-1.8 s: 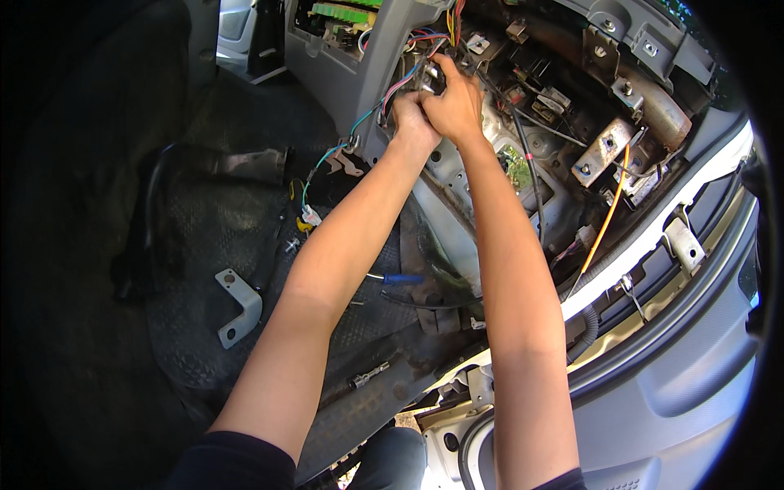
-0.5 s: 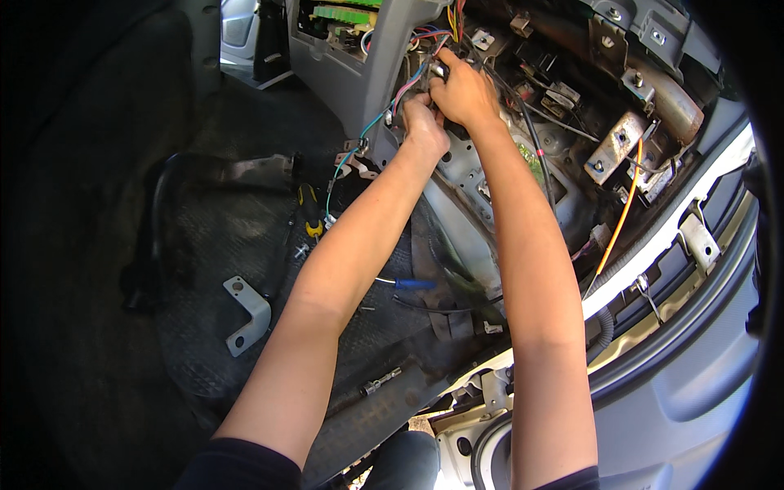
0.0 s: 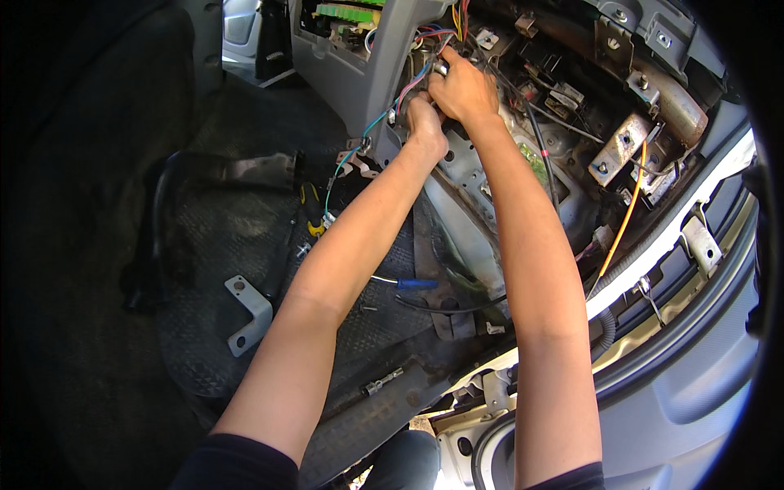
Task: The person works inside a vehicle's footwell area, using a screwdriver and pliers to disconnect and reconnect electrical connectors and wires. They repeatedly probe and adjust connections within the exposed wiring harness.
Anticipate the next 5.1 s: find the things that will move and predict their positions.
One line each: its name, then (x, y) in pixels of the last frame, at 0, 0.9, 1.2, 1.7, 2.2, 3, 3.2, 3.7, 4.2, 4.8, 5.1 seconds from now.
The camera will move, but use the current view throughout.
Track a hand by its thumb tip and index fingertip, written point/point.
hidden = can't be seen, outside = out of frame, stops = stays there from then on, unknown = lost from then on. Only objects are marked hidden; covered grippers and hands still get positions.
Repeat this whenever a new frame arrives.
black-wrapped valve and pipe assembly with metal fittings: (439, 67) (452, 78) (455, 78) (453, 75) (450, 73) (453, 76) (454, 77) (461, 81) (465, 83) (463, 89) (462, 90)
left hand: (427, 91)/(440, 86) (424, 89)/(442, 83) (415, 74)/(434, 69) (416, 68)/(440, 69) (415, 70)/(441, 72) (421, 76)/(443, 74) (425, 79)/(448, 75) (428, 87)/(438, 79) (432, 81)/(446, 80) stops
right hand: (439, 78)/(441, 52) (444, 80)/(453, 58) (446, 84)/(476, 80) (443, 83)/(461, 70) (444, 81)/(460, 71) (450, 84)/(462, 73) (449, 85)/(466, 76) (457, 88)/(466, 74) (458, 89)/(467, 77) (453, 99)/(468, 86) (456, 99)/(469, 92)

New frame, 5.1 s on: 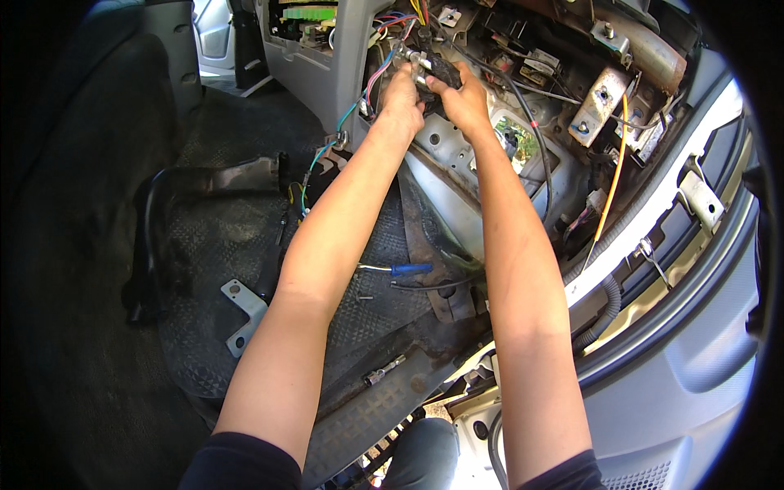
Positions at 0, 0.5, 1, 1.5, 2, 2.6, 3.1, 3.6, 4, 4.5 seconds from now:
black-wrapped valve and pipe assembly with metal fittings: (437, 71) (455, 80) (456, 96) (453, 96) (452, 95) (449, 96) (463, 105) (459, 106) (453, 130) (495, 132)
yellow and black screwdriver: (294, 207) (294, 207) (294, 207) (294, 207) (294, 207) (294, 207) (294, 207) (300, 208) (304, 209) (310, 210)
left hand: (409, 62)/(416, 67) (426, 71)/(426, 81) (403, 62)/(413, 65) (415, 51)/(422, 55) (405, 46)/(403, 46) (410, 49)/(404, 35) (434, 67)/(440, 59) (447, 77)/(443, 75) (454, 72)/(436, 68) (528, 90)/(472, 68)
right hand: (431, 81)/(444, 72) (444, 89)/(452, 80) (435, 104)/(448, 92) (434, 103)/(448, 86) (433, 104)/(447, 87) (433, 103)/(448, 86) (439, 113)/(452, 94) (431, 119)/(449, 90) (440, 142)/(457, 118) (335, 218)/(340, 206)

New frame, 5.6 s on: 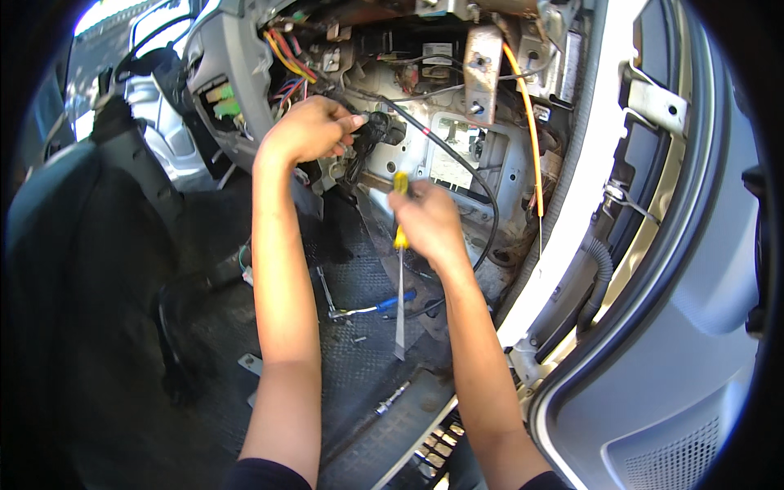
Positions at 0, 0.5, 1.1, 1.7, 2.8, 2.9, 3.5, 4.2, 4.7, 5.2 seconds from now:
black-wrapped valve and pipe assembly with metal fittings: (381, 127) hidden hidden hidden hidden hidden (390, 113) (389, 124) (388, 112) (369, 118)
yellow and black screwdriver: (401, 227) (467, 124) (436, 107) (432, 108) (439, 110) (438, 109) (432, 106) (410, 115) (426, 106) (418, 105)
left hand: (364, 121)/(349, 132) (387, 108)/(390, 127) (378, 99)/(363, 99) (375, 104)/(368, 110) (384, 108)/(379, 111) (383, 107)/(377, 111) (371, 96)/(374, 109) (382, 95)/(387, 88) (379, 87)/(392, 95) (381, 94)/(372, 103)
right hand: (393, 198)/(412, 192) (495, 111)/(520, 129) (412, 93)/(432, 95) (406, 98)/(428, 98) (414, 98)/(435, 102) (414, 98)/(435, 101) (407, 93)/(415, 112) (409, 108)/(417, 107) (408, 114)/(418, 102) (404, 105)/(412, 93)

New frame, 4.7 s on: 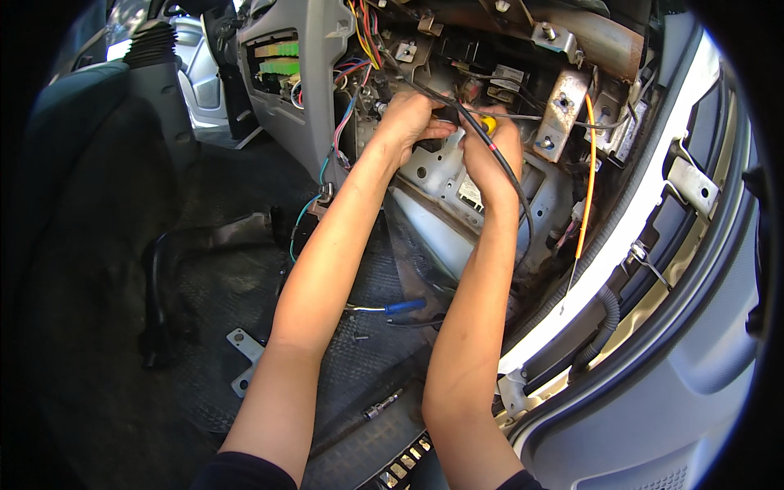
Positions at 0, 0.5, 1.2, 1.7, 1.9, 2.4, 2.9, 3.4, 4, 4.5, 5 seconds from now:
black-wrapped valve and pipe assembly with metal fittings: (441, 119) (421, 119) (392, 121) (406, 115) (404, 117) (406, 116) (402, 121) stops
yellow and black screwdriver: (484, 124) (476, 121) (480, 121) (491, 122) (479, 117) (491, 127) (469, 123) (463, 120) (480, 128) (460, 124) (463, 130)
left hand: (442, 92)/(450, 103) (440, 99)/(427, 105) (435, 101)/(423, 106) (441, 95)/(452, 110) (439, 108)/(448, 109) (435, 103)/(453, 105) (432, 100)/(450, 105) (442, 99)/(450, 101) (450, 101)/(453, 102) stops
right hand: (464, 126)/(475, 118) (464, 116)/(473, 108) (479, 108)/(487, 95) (479, 111)/(479, 103) (488, 109)/(488, 105) (487, 112)/(486, 103) (483, 111)/(489, 101) (481, 111)/(487, 103) (481, 111)/(487, 101) (476, 109)/(487, 102) (488, 107)/(489, 104)

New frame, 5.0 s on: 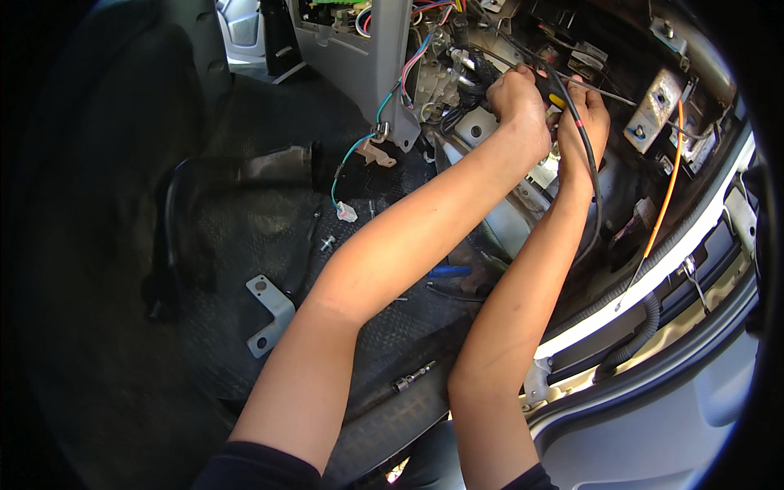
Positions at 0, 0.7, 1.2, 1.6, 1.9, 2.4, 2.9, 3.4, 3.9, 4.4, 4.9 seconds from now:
black-wrapped valve and pipe assembly with metal fittings: (478, 71) (480, 61) (466, 65) (461, 64) (467, 68) (484, 78) (484, 78) (484, 78) (487, 83) (527, 105) (533, 103)
yellow and black screwdriver: (551, 94) (533, 106) (544, 99) (551, 95) (557, 99) (572, 155) (479, 241) (304, 199) stops
left hand: (523, 66)/(531, 68) (494, 72)/(512, 69) (507, 52)/(525, 51) (518, 40)/(533, 46) (523, 44)/(538, 46) (525, 77)/(547, 93) (548, 156)/(542, 167) (374, 200)/(353, 177) (462, 76)/(432, 75) (504, 106)/(505, 101) (516, 109)/(513, 86)
right hand: (567, 79)/(565, 76) (546, 82)/(534, 79) (499, 46)/(498, 46) (499, 49)/(504, 49) (502, 55)/(511, 53) (470, 137)/(487, 124) (408, 198)/(416, 191) (446, 193)/(451, 199) (456, 193)/(462, 196) (471, 190)/(479, 193) (539, 99)/(546, 95)

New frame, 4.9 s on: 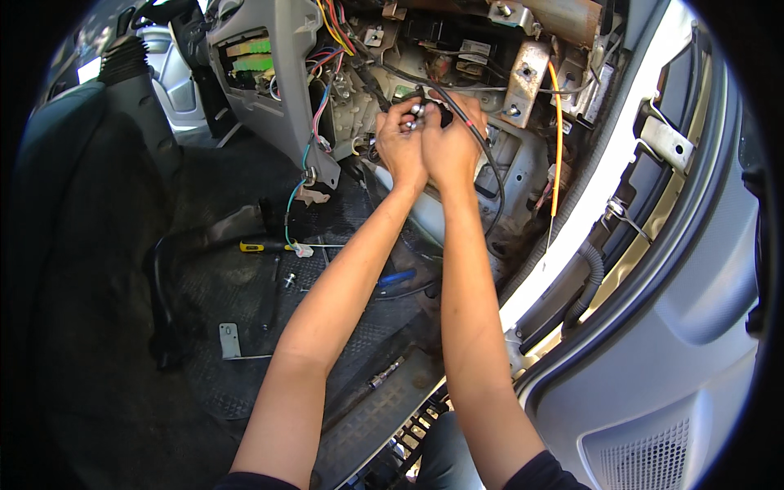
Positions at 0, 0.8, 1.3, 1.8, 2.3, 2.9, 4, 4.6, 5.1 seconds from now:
black-wrapped valve and pipe assembly with metal fittings: (431, 114) (429, 135) (426, 120) (403, 107) (398, 104) stops
left hand: (422, 122)/(415, 102) (428, 151)/(433, 132) (401, 129)/(406, 108) (353, 138)/(346, 133) (368, 138)/(362, 139) (360, 135)/(360, 142) (355, 135)/(352, 145) (351, 128)/(355, 144) (359, 123)/(370, 132)
right hand: (436, 108)/(442, 102) (448, 123)/(452, 121) (445, 140)/(446, 140) (379, 145)/(376, 144) (386, 142)/(378, 138) (387, 132)/(377, 134) (385, 130)/(369, 137) (380, 131)/(371, 131) (388, 126)/(372, 132)

